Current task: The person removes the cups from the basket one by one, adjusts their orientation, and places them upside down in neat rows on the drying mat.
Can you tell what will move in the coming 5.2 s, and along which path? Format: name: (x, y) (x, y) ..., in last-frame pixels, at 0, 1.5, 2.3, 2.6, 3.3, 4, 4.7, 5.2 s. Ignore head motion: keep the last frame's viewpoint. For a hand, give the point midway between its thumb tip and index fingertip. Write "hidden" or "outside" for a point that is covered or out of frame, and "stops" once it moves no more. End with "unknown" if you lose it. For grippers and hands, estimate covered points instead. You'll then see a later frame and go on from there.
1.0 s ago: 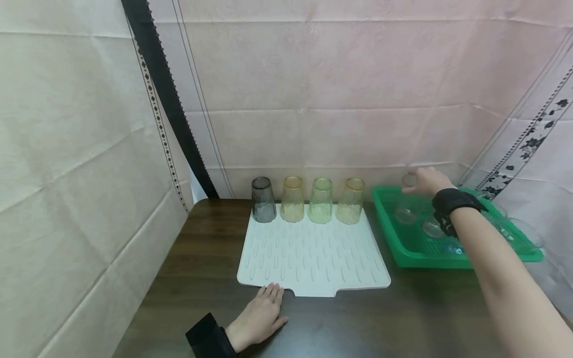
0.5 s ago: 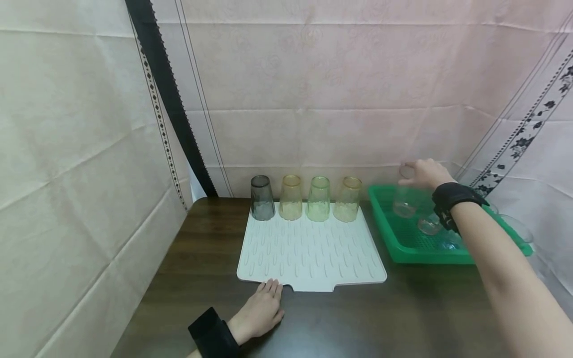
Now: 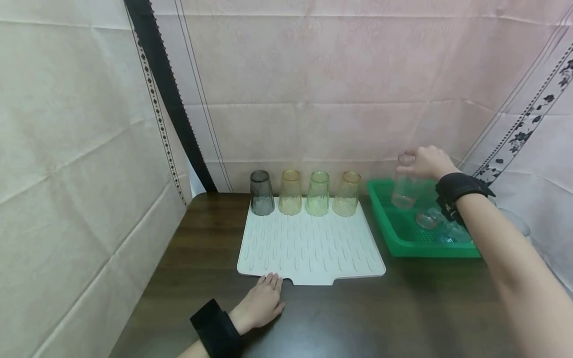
pink transparent cup: (408, 182) (392, 181) (372, 187) (366, 187) (356, 190) (345, 195) (338, 199) (339, 200)
right hand: (398, 162) (384, 156) (371, 161) (368, 162) (361, 165) (356, 171) (349, 178) (349, 181)

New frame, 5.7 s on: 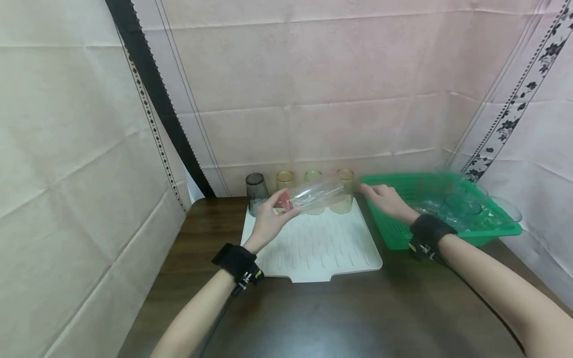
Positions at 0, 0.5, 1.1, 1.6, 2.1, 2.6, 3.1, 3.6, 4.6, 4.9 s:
pink transparent cup: (313, 196) (296, 199) (283, 204) (275, 205) (265, 206) (258, 206) (256, 208) (258, 210) (262, 214) (261, 213)
left hand: (292, 199) (276, 201) (264, 203) (255, 201) (246, 199) (242, 196) (242, 194) (247, 192) (256, 195) (260, 199)
right hand: (359, 189) (366, 215) (367, 218) stops

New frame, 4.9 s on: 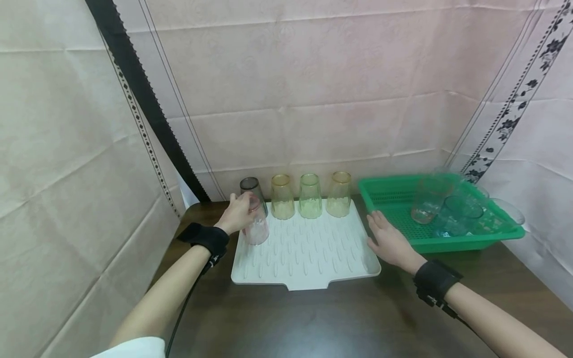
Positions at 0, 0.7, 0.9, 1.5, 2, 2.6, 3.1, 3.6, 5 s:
left hand: (254, 204) (257, 202) (257, 202) (254, 202) (266, 225) (287, 288) (287, 299) stops
right hand: (367, 228) (367, 228) (367, 228) (368, 228) (367, 228) (367, 227) (378, 207) (407, 190) (424, 181)

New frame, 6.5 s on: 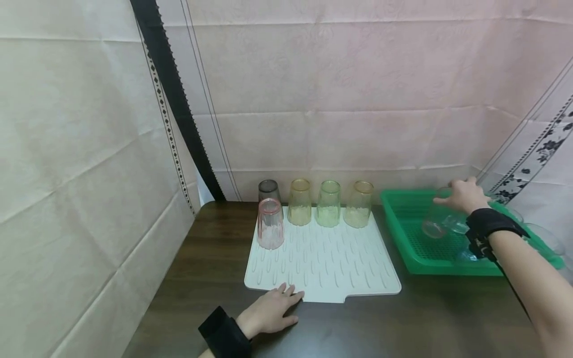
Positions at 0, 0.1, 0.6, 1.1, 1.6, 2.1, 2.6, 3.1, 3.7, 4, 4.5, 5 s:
pink transparent cup: (442, 215) (441, 214) (439, 211) (442, 206) (440, 204) (426, 204) (413, 207) (398, 209) (378, 208) (372, 207) (357, 214) (355, 210)
right hand: (439, 193) (439, 193) (439, 187) (437, 178) (437, 172) (430, 169) (419, 170) (403, 174) (394, 176) (391, 177) (370, 189) (374, 188)

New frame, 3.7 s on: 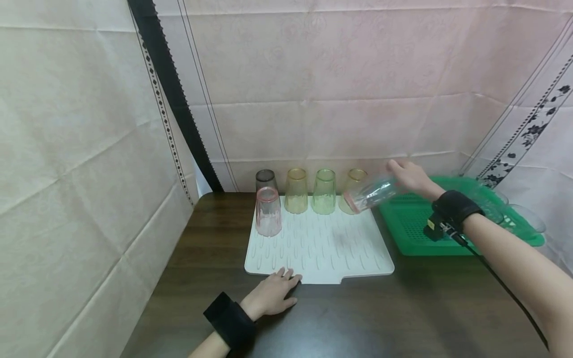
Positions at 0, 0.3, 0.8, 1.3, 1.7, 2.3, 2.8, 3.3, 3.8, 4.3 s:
pink transparent cup: (372, 193) (366, 193) (350, 199) (348, 196) (344, 201) (343, 202) (342, 204) (334, 201) (312, 204) (307, 207)
right hand: (386, 163) (383, 165) (363, 177) (368, 175) (363, 180) (360, 185) (359, 186) (371, 193) (381, 215) (381, 218)

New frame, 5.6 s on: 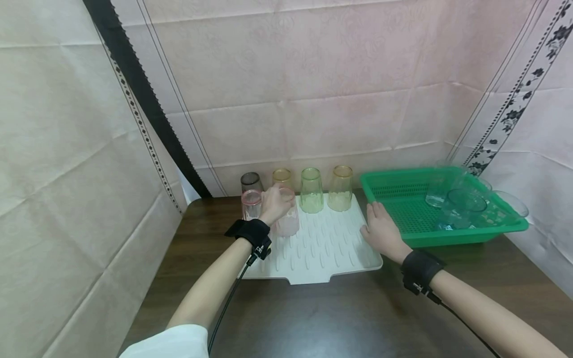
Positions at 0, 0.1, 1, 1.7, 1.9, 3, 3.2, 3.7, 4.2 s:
left hand: (291, 195) (290, 194) (290, 197) (290, 197) (290, 225) (286, 290) stops

